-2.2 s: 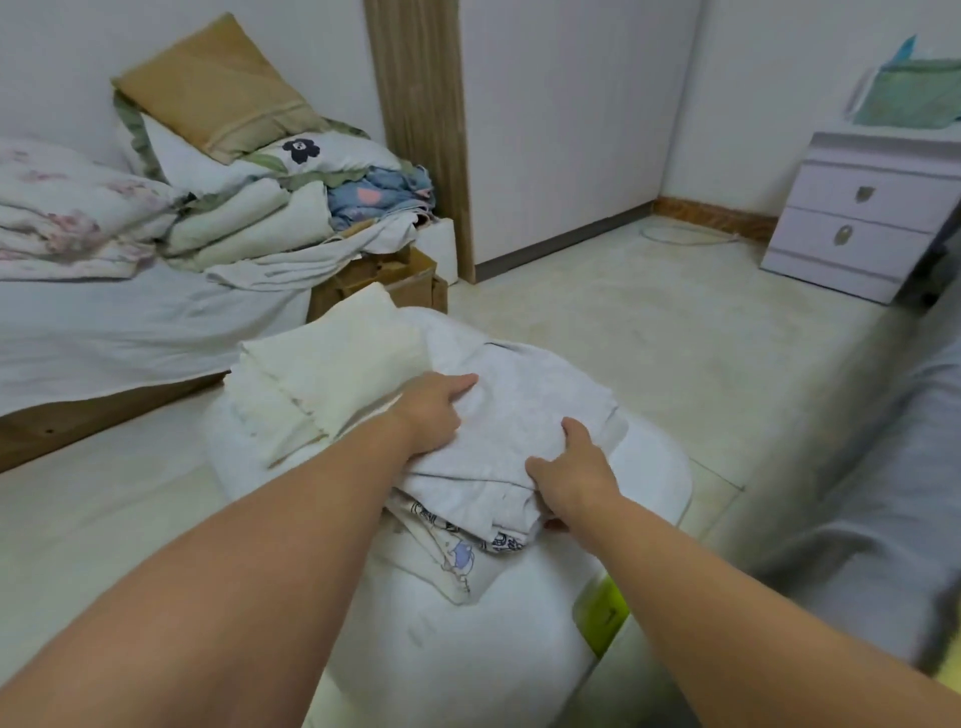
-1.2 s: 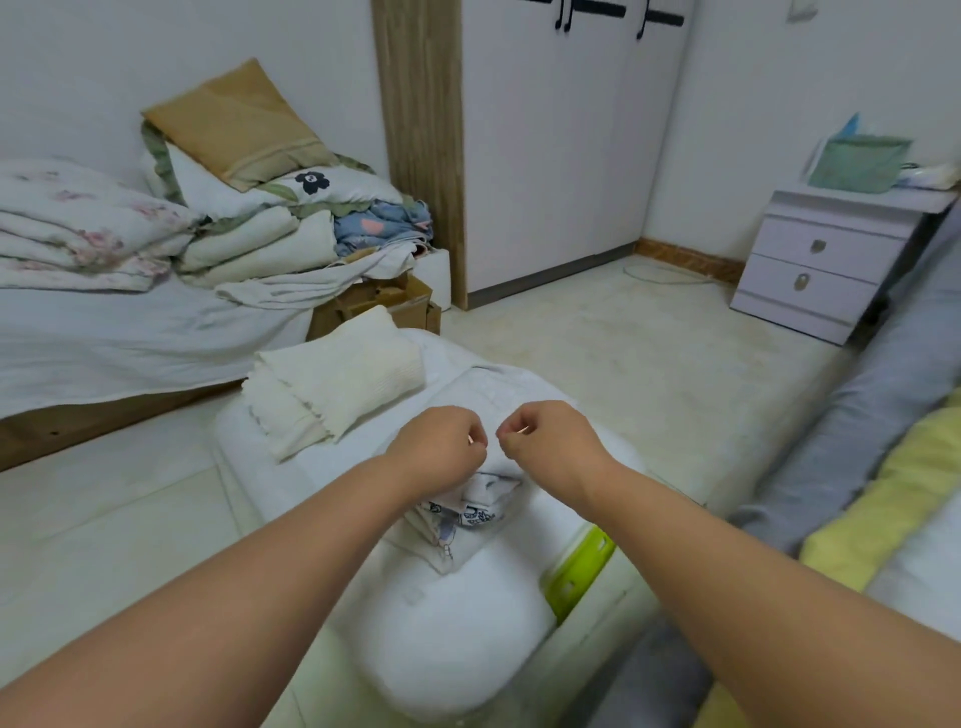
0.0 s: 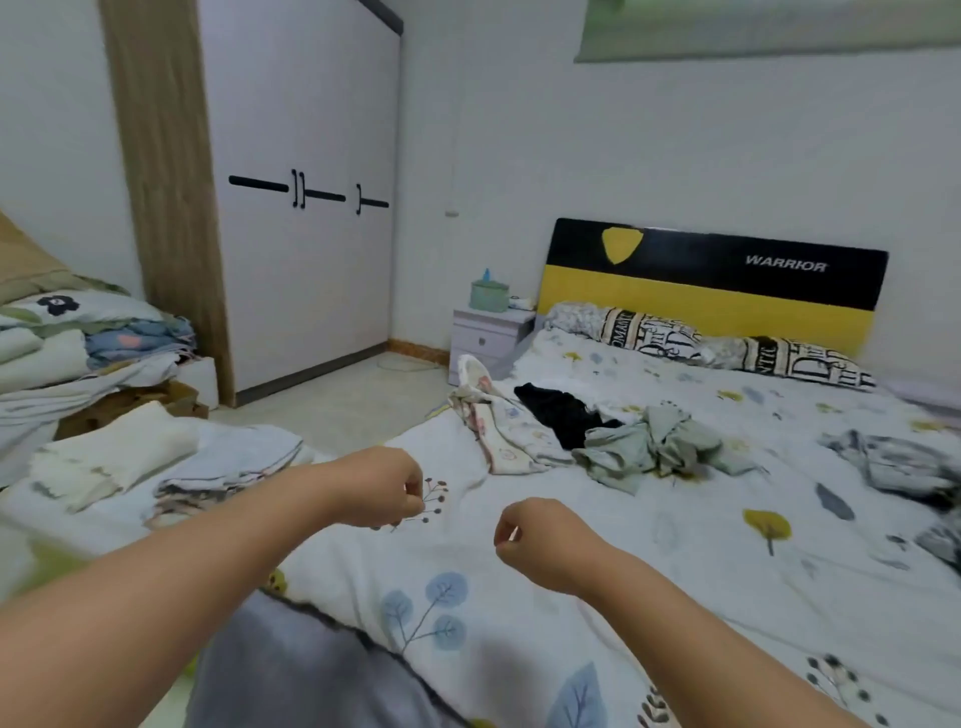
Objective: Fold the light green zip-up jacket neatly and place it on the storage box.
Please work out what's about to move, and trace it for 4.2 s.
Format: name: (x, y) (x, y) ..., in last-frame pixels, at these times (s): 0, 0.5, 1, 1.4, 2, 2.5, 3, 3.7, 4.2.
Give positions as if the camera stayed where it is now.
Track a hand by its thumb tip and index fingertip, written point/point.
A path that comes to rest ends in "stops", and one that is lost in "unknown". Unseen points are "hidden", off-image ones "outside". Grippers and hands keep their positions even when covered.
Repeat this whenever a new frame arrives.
light green zip-up jacket: (655, 447) (655, 447) (655, 447) (655, 447) (668, 487) (677, 563) (679, 585) (682, 578) (722, 642)
left hand: (421, 497)/(416, 510) (594, 523)/(588, 531) (585, 478)/(591, 476) (602, 477)/(607, 438) (617, 532)/(618, 526) (661, 698)/(666, 683) (681, 537)/(657, 508) (609, 530)/(618, 540) (573, 570)/(564, 522)
right hand: (505, 535)/(496, 542) (697, 553)/(678, 560) (656, 497)/(650, 487) (604, 482)/(613, 447) (616, 527)/(620, 525) (660, 681)/(660, 665) (760, 587)/(777, 573) (818, 598)/(818, 612) outside

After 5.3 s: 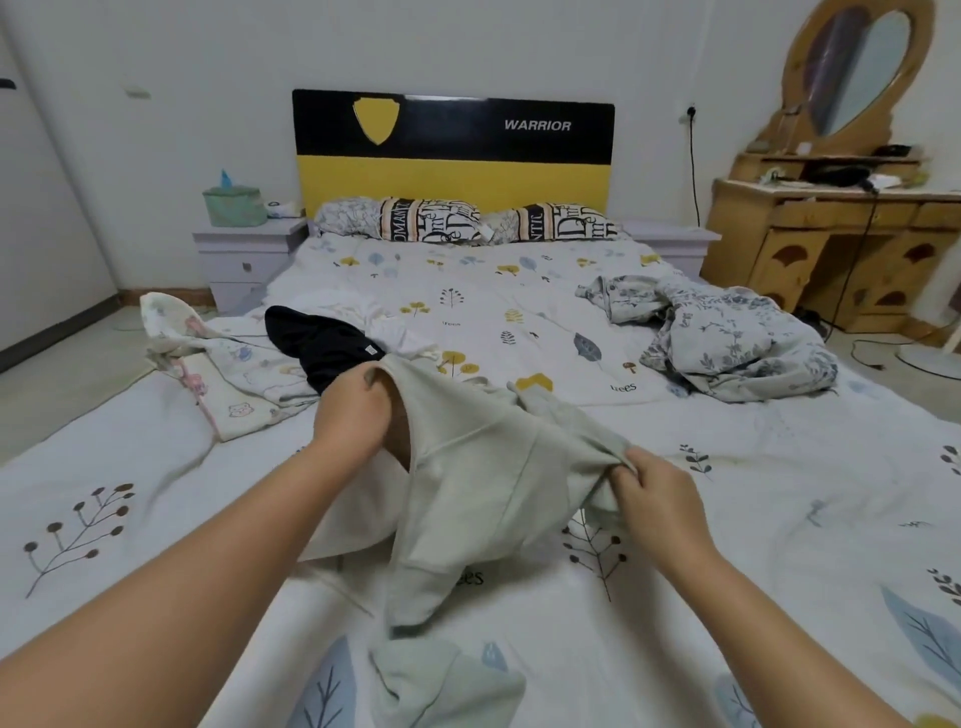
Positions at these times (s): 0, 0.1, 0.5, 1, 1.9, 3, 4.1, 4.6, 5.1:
light green zip-up jacket: (478, 473) (468, 457) (428, 455) (417, 437) (407, 395) (420, 445) (504, 244) (470, 456) (476, 443)
left hand: (369, 375)/(388, 395) (345, 366)/(359, 385) (347, 332)/(355, 327) (345, 319)/(363, 307) (410, 223)/(425, 240) (283, 244)/(241, 229) outside (371, 286)/(370, 280) (418, 347)/(400, 310)
right hand: (616, 460)/(617, 487) (625, 414)/(621, 439) (552, 399)/(552, 410) (422, 519)/(432, 491) (482, 387)/(495, 382) (656, 340)/(627, 335) unknown

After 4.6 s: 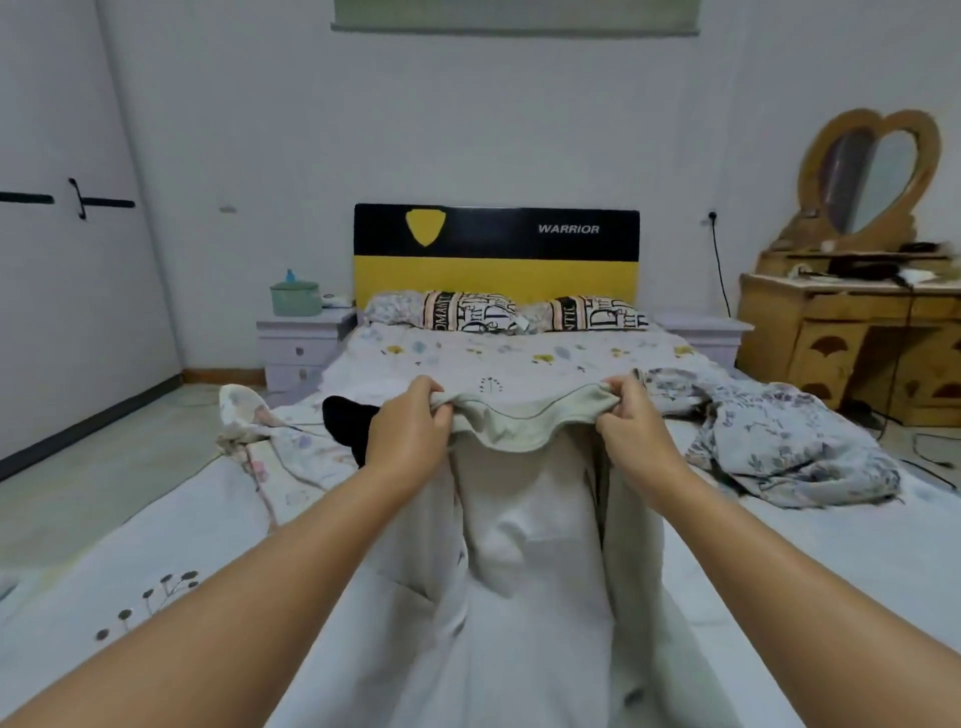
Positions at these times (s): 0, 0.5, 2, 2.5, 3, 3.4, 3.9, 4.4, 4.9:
light green zip-up jacket: (526, 563) (522, 540) (508, 668) (567, 667) (580, 669) (587, 684) (583, 675) (579, 667) (576, 654)
left hand: (441, 397)/(438, 390) (467, 443)/(451, 407) (354, 644)/(361, 630) outside/(666, 717) outside outside outside (603, 699)/outside (606, 727)/(596, 706)
right hand: (606, 416)/(589, 387) (575, 449)/(575, 415) (633, 727)/outside (842, 707)/outside outside (679, 714)/outside outside outside outside

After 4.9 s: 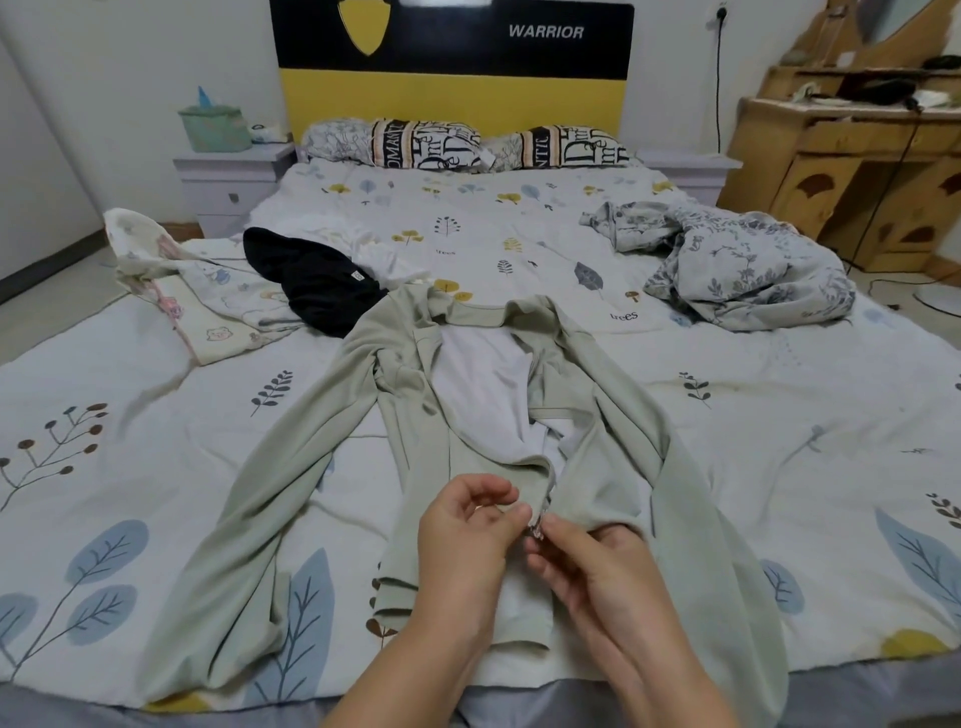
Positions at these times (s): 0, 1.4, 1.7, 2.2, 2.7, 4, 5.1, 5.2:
light green zip-up jacket: (495, 450) (507, 460) (513, 460) (513, 470) (511, 470) (518, 464) (513, 457) (515, 449)
left hand: (522, 510)/(511, 492) (550, 535)/(552, 541) (557, 545)/(561, 547) (562, 540)/(562, 532) (566, 539)/(562, 536) (555, 553)/(569, 562) (551, 489)/(526, 525) (593, 495)/(560, 504)
right hand: (536, 518)/(524, 525) (568, 558)/(554, 540) (574, 571)/(581, 557) (563, 565)/(556, 544) (566, 562)/(566, 546) (553, 578)/(550, 598) (611, 465)/(608, 488) (597, 458)/(593, 456)

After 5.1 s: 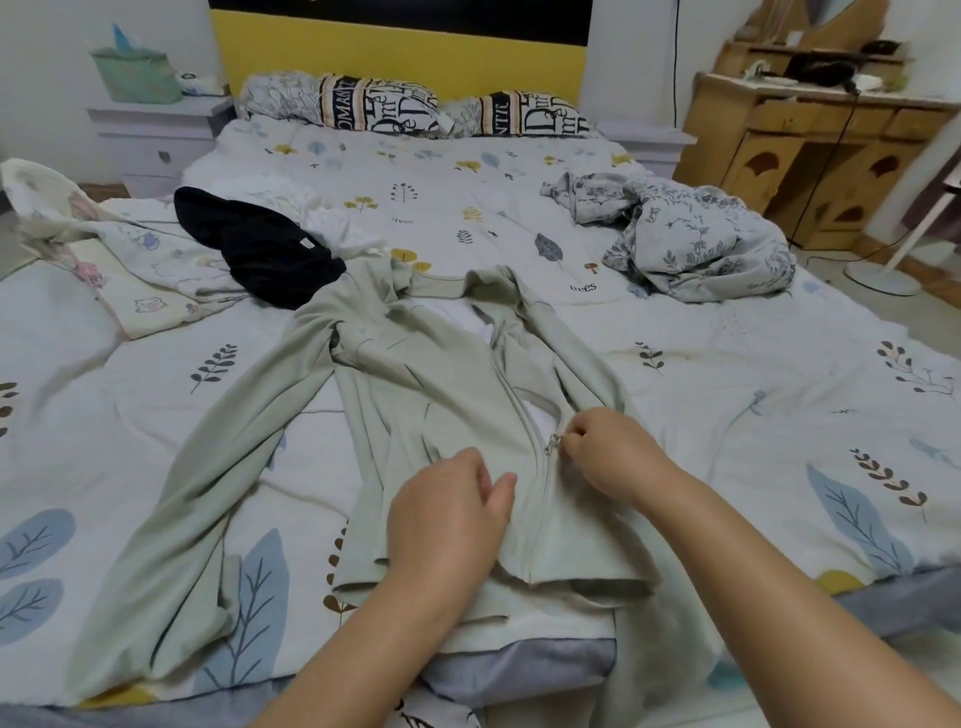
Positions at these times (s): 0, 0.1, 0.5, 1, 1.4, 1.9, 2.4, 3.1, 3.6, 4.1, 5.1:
light green zip-up jacket: (473, 428) (475, 420) (480, 436) (480, 425) (469, 402) (462, 386) (459, 372) (461, 391) (459, 374) (464, 381) (453, 378)
left hand: (511, 458)/(486, 494) (552, 462)/(520, 473) (527, 505)/(494, 501) (521, 369)/(485, 395) (485, 417)/(457, 422) (491, 325)/(462, 354) (473, 341)/(456, 359) (333, 315)/(336, 307) (288, 264)/(283, 266) (378, 268)/(366, 271) (409, 290)/(404, 287)
right hand: (569, 433)/(567, 455) (557, 426)/(552, 425) (535, 397)/(530, 405) (494, 338)/(494, 345) (499, 302)/(495, 311) (479, 267)/(478, 271) (489, 242)/(485, 248) (569, 342)/(578, 337) (632, 277)/(635, 277) (517, 282)/(524, 286) (455, 295)/(463, 276)

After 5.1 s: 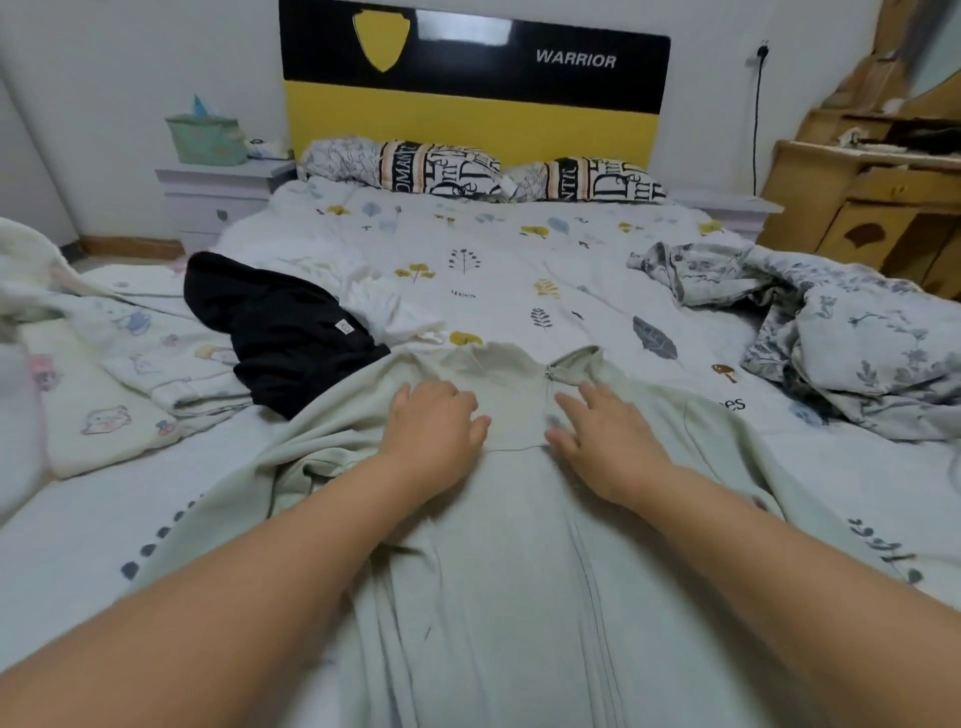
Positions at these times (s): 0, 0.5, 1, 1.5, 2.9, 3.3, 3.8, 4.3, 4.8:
light green zip-up jacket: (541, 548) (561, 642) outside (536, 658) (569, 683) (577, 702) (570, 705) (562, 670) (528, 594)
left hand: (482, 408)/(472, 397) (388, 563)/(343, 597) (227, 570)/(240, 586) (192, 576)/(169, 589) (450, 487)/(422, 490) (368, 456)/(369, 429) (386, 458)/(377, 483) (418, 468)/(410, 420) (352, 372)/(352, 368)
right hand: (550, 418)/(557, 385) outside outside outside/(276, 723) (653, 681)/(704, 621) outside outside (579, 690)/(604, 547) (516, 459)/(525, 466)

